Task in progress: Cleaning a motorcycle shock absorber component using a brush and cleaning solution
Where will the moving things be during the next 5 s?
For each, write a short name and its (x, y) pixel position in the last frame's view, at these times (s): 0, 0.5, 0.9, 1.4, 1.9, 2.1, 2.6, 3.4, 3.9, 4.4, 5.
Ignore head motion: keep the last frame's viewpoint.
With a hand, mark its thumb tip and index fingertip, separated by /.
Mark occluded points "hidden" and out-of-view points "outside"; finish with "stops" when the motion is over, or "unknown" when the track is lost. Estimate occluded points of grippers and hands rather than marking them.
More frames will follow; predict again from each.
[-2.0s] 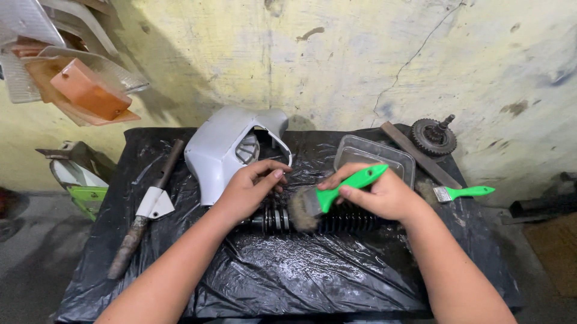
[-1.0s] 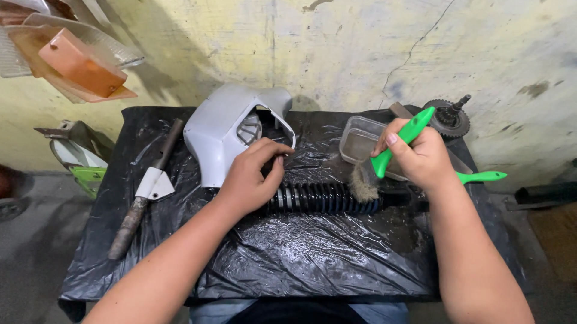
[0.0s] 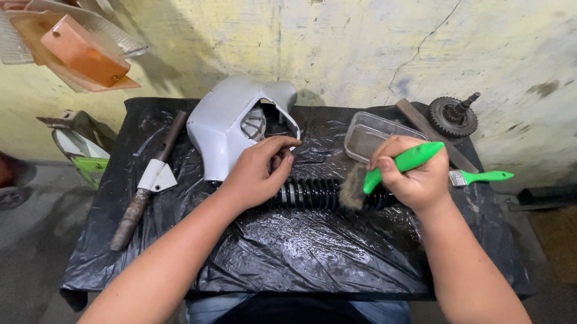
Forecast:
large green-handled paintbrush: (382, 173) (383, 157) (373, 172) (369, 177) (363, 183) (367, 180) (362, 179) (355, 175) (345, 183) (328, 177) (327, 176)
left hand: (289, 157)/(298, 143) (289, 158)/(300, 148) (292, 157)/(304, 152) (292, 159)/(303, 156) (293, 160)/(302, 155) (293, 159)/(303, 156) (292, 160)/(302, 156) (288, 152)/(299, 148) (288, 148)/(299, 146) (281, 143)/(290, 140) (277, 137)/(290, 138)
right hand: (374, 157)/(375, 170) (380, 136)/(377, 150) (366, 151)/(367, 167) (363, 160)/(362, 176) (356, 169)/(358, 183) (361, 163)/(361, 178) (355, 167)/(358, 177) (351, 170)/(350, 178) (346, 179)/(341, 184) (327, 181)/(327, 176) (332, 180)/(327, 177)

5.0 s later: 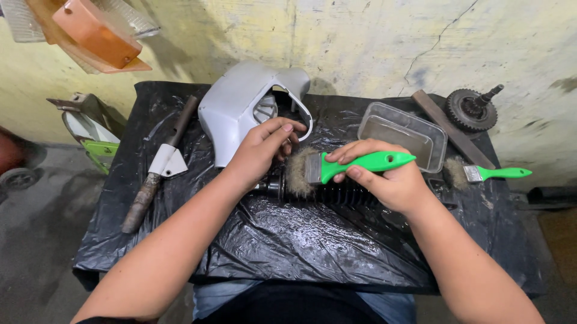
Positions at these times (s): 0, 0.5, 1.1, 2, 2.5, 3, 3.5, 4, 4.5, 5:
large green-handled paintbrush: (341, 167) (332, 172) (338, 159) (345, 160) (373, 163) (411, 149) (397, 148) (366, 147) (348, 162) (386, 150)
left hand: (289, 124)/(302, 127) (285, 122)/(300, 124) (282, 119)/(298, 124) (274, 117)/(293, 117) (274, 117)/(292, 118) (281, 122)/(295, 124) (291, 133)/(303, 130) (289, 131)/(301, 129) (281, 131)/(296, 124) (279, 131)/(290, 111)
right hand: (346, 170)/(340, 167) (336, 177)/(332, 175) (339, 164)/(338, 160) (350, 163)/(347, 163) (375, 153)/(374, 161) (418, 121)/(409, 141) (404, 124)/(402, 133) (369, 143)/(368, 143) (347, 158)/(349, 160) (390, 129)/(385, 140)

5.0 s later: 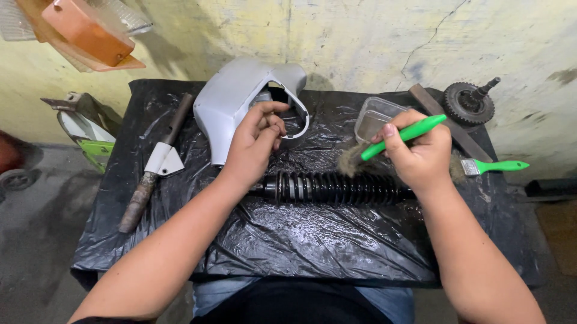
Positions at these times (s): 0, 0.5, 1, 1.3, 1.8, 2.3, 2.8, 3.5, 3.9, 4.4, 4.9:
large green-handled paintbrush: (383, 145) (370, 152) (385, 145) (392, 124) (399, 142) (401, 152) (378, 166) (372, 159) (333, 187) (371, 162) (363, 169)
left hand: (275, 127)/(286, 107) (274, 124)/(278, 97) (281, 129)/(287, 102) (285, 128)/(295, 109) (276, 138)/(300, 125) (281, 141)/(303, 131) (281, 137)/(304, 129) (280, 133)/(301, 123) (276, 123)/(297, 119) (281, 130)/(302, 130) (282, 128)/(302, 129)
right hand: (386, 124)/(382, 135) (369, 137)/(372, 146) (382, 121)/(385, 135) (410, 103)/(397, 116) (404, 107)/(395, 118) (439, 107)/(402, 119) (394, 132)/(373, 139) (409, 135)/(387, 146) (349, 179)/(342, 189) (394, 139)/(383, 155) (390, 150)/(380, 165)

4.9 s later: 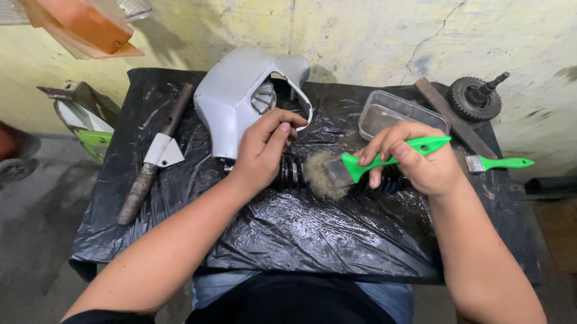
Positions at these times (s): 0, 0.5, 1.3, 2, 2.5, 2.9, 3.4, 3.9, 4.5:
large green-handled paintbrush: (366, 164) (365, 163) (388, 146) (400, 138) (390, 131) (392, 133) (382, 143) (387, 132) (392, 149)
left hand: (284, 120)/(304, 122) (280, 113)/(299, 112) (294, 127)/(309, 127) (294, 124)/(311, 120) (298, 128)/(311, 123) (307, 139)/(318, 131) (311, 145)/(320, 131) (310, 143)/(320, 131) (307, 134)/(307, 141)
right hand: (395, 145)/(384, 160) (387, 136)/(378, 157) (420, 133)/(404, 132) (406, 123)/(409, 101) (378, 132)/(379, 134) (380, 127)/(375, 132) (365, 131)/(357, 141) (374, 120)/(369, 127) (370, 145)/(380, 149)

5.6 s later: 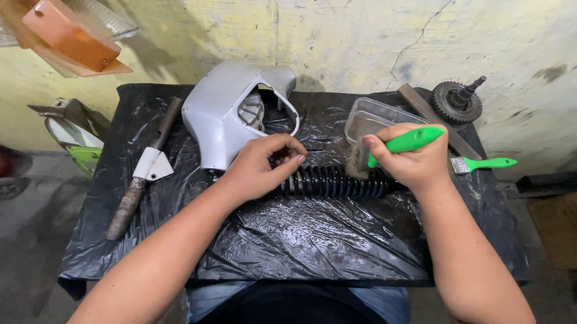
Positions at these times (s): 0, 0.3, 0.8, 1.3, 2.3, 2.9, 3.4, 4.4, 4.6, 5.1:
large green-handled paintbrush: (384, 151) (385, 150) (384, 147) (387, 150) (401, 144) (401, 136) (413, 140) (407, 139) (398, 138) (368, 154)
left hand: (301, 157)/(305, 154) (301, 157)/(303, 154) (297, 151)/(303, 145) (294, 150)/(303, 139) (296, 148)/(300, 153) (290, 146)/(286, 160) (288, 143)/(279, 160) (278, 129)/(288, 149) (280, 131)/(288, 143) (277, 135)/(285, 121)
right hand: (368, 136)/(375, 151) (369, 138)/(371, 151) (368, 131)/(373, 145) (370, 133)/(378, 150) (382, 132)/(383, 143) (383, 125)/(388, 136) (395, 122)/(397, 141) (387, 127)/(389, 144) (384, 125)/(383, 134) (362, 148)/(353, 151)

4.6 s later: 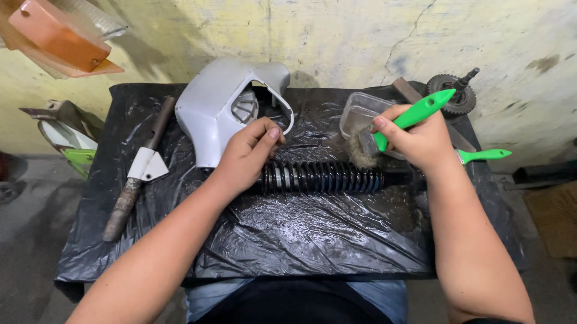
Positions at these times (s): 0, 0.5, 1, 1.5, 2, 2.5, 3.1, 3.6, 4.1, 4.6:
large green-handled paintbrush: (392, 131) (363, 148) (403, 113) (414, 89) (399, 97) (396, 101) (400, 98) (398, 99) (395, 100) (393, 99)
left hand: (274, 127)/(283, 139) (271, 131)/(279, 117) (272, 131)/(280, 118) (277, 134)/(286, 125) (280, 133)/(290, 129) (280, 136)/(291, 133) stops
right hand: (378, 119)/(377, 128) (356, 142)/(348, 145) (402, 97)/(393, 109) (406, 89)/(406, 82) (398, 95)/(392, 92) (394, 98)/(390, 97) (399, 96)/(394, 93) (396, 99)/(392, 94) stops

